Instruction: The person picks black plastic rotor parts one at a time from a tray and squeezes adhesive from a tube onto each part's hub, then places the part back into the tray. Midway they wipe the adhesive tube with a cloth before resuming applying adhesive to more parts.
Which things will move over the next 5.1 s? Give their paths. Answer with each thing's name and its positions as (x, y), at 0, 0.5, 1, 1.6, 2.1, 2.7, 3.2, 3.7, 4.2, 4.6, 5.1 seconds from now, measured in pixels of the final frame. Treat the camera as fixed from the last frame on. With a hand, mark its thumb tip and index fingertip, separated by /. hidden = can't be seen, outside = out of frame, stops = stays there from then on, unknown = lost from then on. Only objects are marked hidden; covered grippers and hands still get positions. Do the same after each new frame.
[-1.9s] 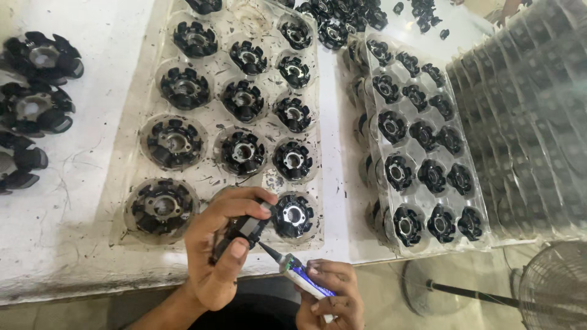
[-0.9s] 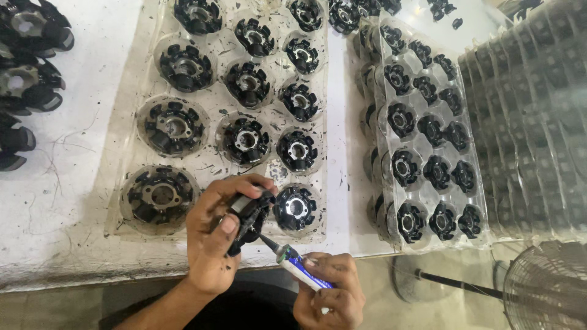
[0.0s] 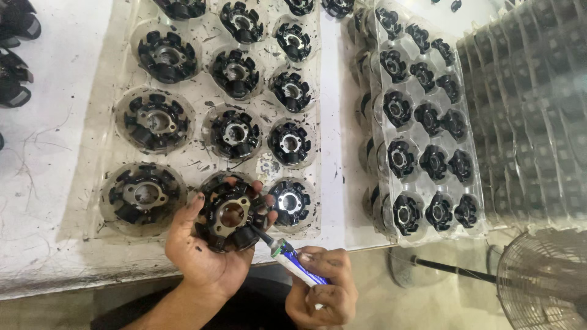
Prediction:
blue and white adhesive tube: (295, 264) (330, 253) (353, 225) (386, 119) (303, 28) hidden hidden hidden (433, 41) (431, 151) (462, 209)
clear plastic tray of rotors: (225, 96) (225, 96) (225, 96) (225, 96) (210, 120) (214, 159) (360, 127) (400, 120) (412, 120) (469, 104) (469, 104)
black rotor with metal hub: (232, 215) (231, 82) outside outside outside (263, 39) (408, 11) (429, 26) (423, 30) (440, 26) (440, 26)
black rotor with metal hub: outside outside outside outside (288, 24) (307, 73) (431, 53) (441, 49) (451, 45) (458, 43) (413, 59)
left hand: (194, 196)/(233, 183) (205, 49)/(226, 52) outside (154, 255)/(129, 257) (179, 293)/(151, 290) outside/(145, 329) (250, 269)/(224, 251) (356, 257)/(347, 258) (310, 208)/(277, 190) (378, 157)/(359, 125) (408, 79)/(386, 72)
right hand: (292, 257)/(319, 286) (321, 251)/(345, 277) (347, 226)/(369, 245) (387, 132)/(393, 116) (290, 41)/(290, 29) (270, 53)/(272, 40) (384, 8)/outside (413, 31)/(414, 22) (417, 36)/(414, 48) (423, 148)/(420, 145) (459, 212)/(452, 192)

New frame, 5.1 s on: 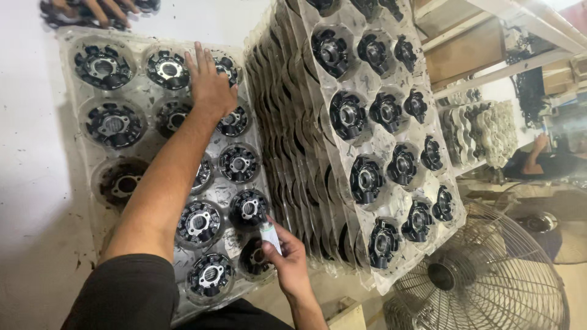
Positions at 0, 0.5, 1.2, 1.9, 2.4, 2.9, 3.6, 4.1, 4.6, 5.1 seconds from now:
blue and white adhesive tube: (271, 238) (287, 230) (267, 276) (268, 277) (277, 272) (268, 272) (289, 253) (281, 277) (240, 268) (111, 307)
black rotor with metal hub: (225, 72) (206, 167) (165, 311) (177, 272) (178, 255) (189, 245) (181, 141) (227, 68) (216, 69) (216, 69)
left hand: (237, 89)/(215, 83) (210, 187)/(191, 138) (174, 294)/(201, 237) (186, 258)/(209, 222) (140, 241)/(173, 203) (151, 231)/(187, 206) (152, 123)/(175, 119) (225, 63)/(228, 48) outside outside
right hand: (263, 244)/(267, 219) (282, 235)/(294, 226) (272, 279)/(282, 296) (273, 284)/(287, 297) (277, 273)/(290, 294) (272, 275)/(287, 293) (283, 254)/(300, 271) (279, 279)/(292, 293) (237, 271)/(255, 279) (114, 310)/(134, 321)

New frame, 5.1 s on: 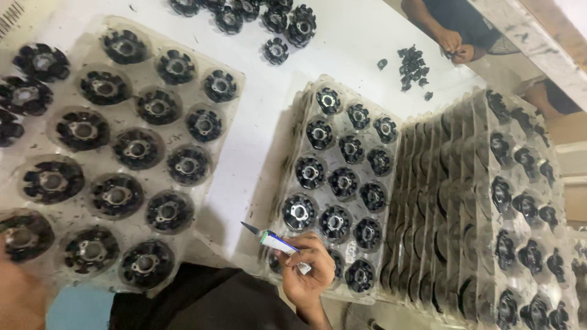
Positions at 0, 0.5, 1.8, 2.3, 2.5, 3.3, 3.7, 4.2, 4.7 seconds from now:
blue and white adhesive tube: (281, 245) (221, 207) (200, 237) (164, 250) (158, 253) (146, 251) (147, 246) (147, 251) (143, 246)
clear plastic tray of rotors: (128, 154) (170, 138) (143, 128) stops
black rotor with metal hub: (22, 237) (66, 209) outside outside outside outside outside (25, 200) (44, 198)
black rotor with metal hub: (52, 181) (103, 162) (71, 141) stops
black rotor with metal hub: (116, 195) (157, 183) (117, 159) stops
black rotor with metal hub: (92, 249) (130, 232) (96, 212) stops
black rotor with metal hub: (147, 264) (172, 245) (147, 224) stops
left hand: (7, 238)/(30, 230) (54, 229)/(45, 247) (28, 229)/(38, 198) (41, 197)/(83, 174) (62, 203)/(98, 184) (71, 195)/(99, 179) (43, 181)/(82, 165) (72, 181)/(109, 173) (79, 178)/(118, 176)
right hand: (279, 249)/(293, 262) (217, 212)/(229, 221) (196, 244)/(208, 253) (164, 246)/(167, 266) (158, 248)/(158, 270) (155, 250)/(149, 270) (150, 243)/(148, 268) (152, 248)/(149, 273) (150, 245)/(148, 267)

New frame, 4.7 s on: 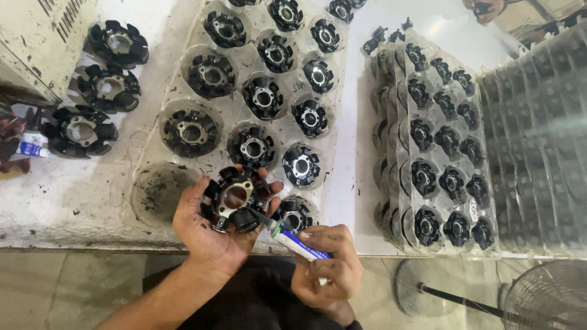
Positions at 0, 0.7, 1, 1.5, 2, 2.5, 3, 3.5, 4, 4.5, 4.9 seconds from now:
blue and white adhesive tube: (296, 244) (324, 236) (335, 226) (308, 232) (284, 223) (283, 235) (288, 238) (292, 233) (290, 236) (288, 225) (319, 217)
black rotor with metal hub: (236, 198) (163, 193) stops
black rotor with metal hub: (191, 133) (191, 132) (198, 154) (203, 192) (196, 166) (224, 189) (224, 193) (216, 185) (220, 191) (212, 179) (196, 135)
left hand: (201, 179)/(239, 170) (211, 153)/(192, 140) (213, 171)/(197, 148) (225, 238)/(151, 172) (140, 147)/(191, 132) (195, 199)/(241, 168) (192, 181)/(239, 163) (175, 173)/(210, 148) (185, 175)/(220, 162) (169, 161)/(210, 148) (196, 117)/(204, 106)
right hand: (298, 241)/(318, 265) (319, 235)/(341, 256) (330, 232)/(352, 244) (303, 237)/(329, 247) (280, 221)/(303, 241) (280, 226)/(297, 255) (292, 234)/(305, 258) (294, 227)/(308, 254) (293, 230)/(306, 256) (286, 223)/(309, 246) (310, 223)/(337, 239)

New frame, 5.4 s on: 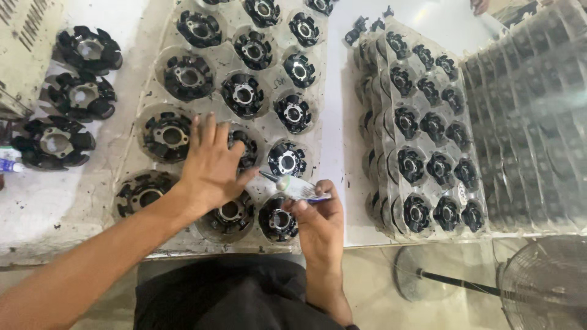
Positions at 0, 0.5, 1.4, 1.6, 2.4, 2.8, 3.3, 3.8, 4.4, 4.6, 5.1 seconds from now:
blue and white adhesive tube: (301, 189) (306, 210) (287, 241) (290, 240) (290, 238) (294, 238) (289, 238) (323, 224) (339, 228) (335, 235) (309, 229)
black rotor with metal hub: (237, 147) (226, 170) (224, 191) (226, 191) (216, 190) (221, 195) (220, 194) (238, 144) (234, 149) stops
black rotor with metal hub: (228, 212) (228, 212) (228, 212) (228, 212) (228, 212) (228, 212) (228, 212) (228, 212) (228, 212) (227, 214) (193, 209)
left hand: (260, 173)/(238, 146) (212, 214)/(194, 149) (231, 199)/(246, 169) (231, 198)/(247, 170) (188, 184)/(213, 157) (191, 185)/(221, 166) (190, 180)/(224, 167) (246, 125)/(246, 116) (260, 233)/(235, 204) (261, 231)/(242, 205) (169, 213)/(192, 155)
right hand: (304, 204)/(318, 193) (306, 218)/(323, 216) (288, 232)/(305, 259) (294, 234)/(311, 259) (293, 232)/(313, 259) (295, 231)/(314, 260) (290, 231)/(310, 257) (313, 223)/(338, 248) (330, 228)/(353, 252) (329, 238)/(352, 261) (305, 240)/(329, 251)

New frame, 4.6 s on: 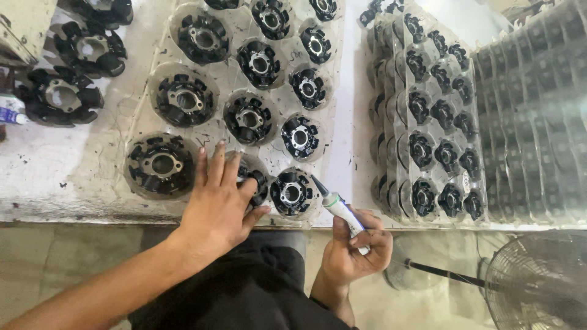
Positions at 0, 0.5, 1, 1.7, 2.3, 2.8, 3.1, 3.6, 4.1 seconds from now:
blue and white adhesive tube: (344, 214) (317, 207) (298, 239) (300, 240) (304, 230) (307, 231) (303, 229) (350, 212) (357, 209)
black rotor with metal hub: (243, 182) (228, 159) (262, 182) (260, 174) (245, 176) (246, 176) (246, 176) (242, 188) (231, 182)
left hand: (268, 207)/(249, 181) (186, 175)/(208, 119) (241, 203)/(260, 170) (241, 188)/(262, 161) (206, 167)/(238, 147) (209, 164)/(241, 149) (207, 161)/(242, 151) (242, 199)/(254, 172) (303, 224)/(292, 198)
right hand: (338, 217)/(359, 240) (313, 217)/(336, 229) (301, 235)/(313, 259) (308, 238)/(319, 257) (301, 223)/(325, 251) (302, 224)/(326, 252) (298, 220)/(324, 250) (342, 214)/(367, 237) (355, 214)/(374, 227)

